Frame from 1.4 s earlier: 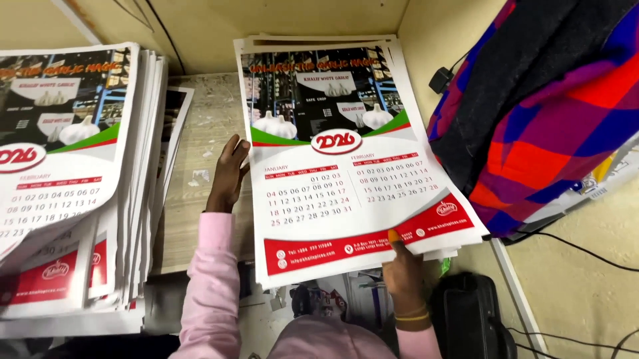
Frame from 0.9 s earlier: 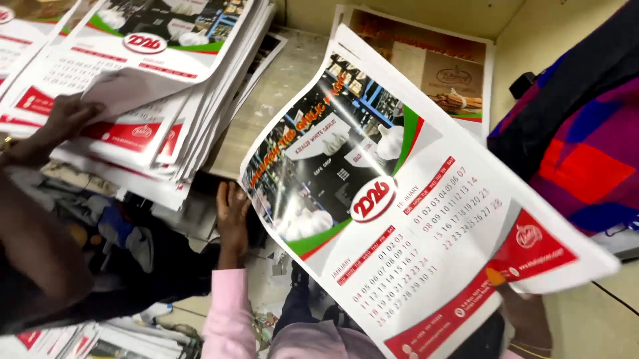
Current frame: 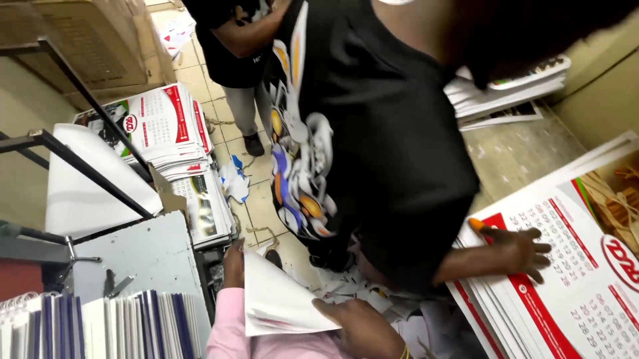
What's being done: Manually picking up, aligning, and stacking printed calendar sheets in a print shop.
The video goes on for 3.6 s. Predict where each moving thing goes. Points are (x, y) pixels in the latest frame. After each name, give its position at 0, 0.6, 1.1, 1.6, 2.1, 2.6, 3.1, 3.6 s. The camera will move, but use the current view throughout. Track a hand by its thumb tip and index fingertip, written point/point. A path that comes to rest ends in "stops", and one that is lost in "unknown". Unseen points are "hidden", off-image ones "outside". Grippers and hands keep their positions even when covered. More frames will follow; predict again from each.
set of 2026 garlic calendar sheets: (280, 299) (236, 176) (213, 132) (201, 88) (203, 51) (179, 27) outside (128, 45)
left hand: (245, 239)/(242, 241) (211, 135)/(209, 138) (184, 104)/(181, 108) (198, 90)/(190, 90) (199, 60)/(193, 69) (173, 38)/(171, 46) (107, 35)/(108, 42) (122, 76)/(129, 86)
right hand: (349, 327)/(314, 301) (273, 209)/(257, 177) (234, 131)/(222, 112) (220, 65)/(209, 61) (215, 22)/(201, 19) (193, 6)/(189, 10) outside (152, 20)/(159, 28)

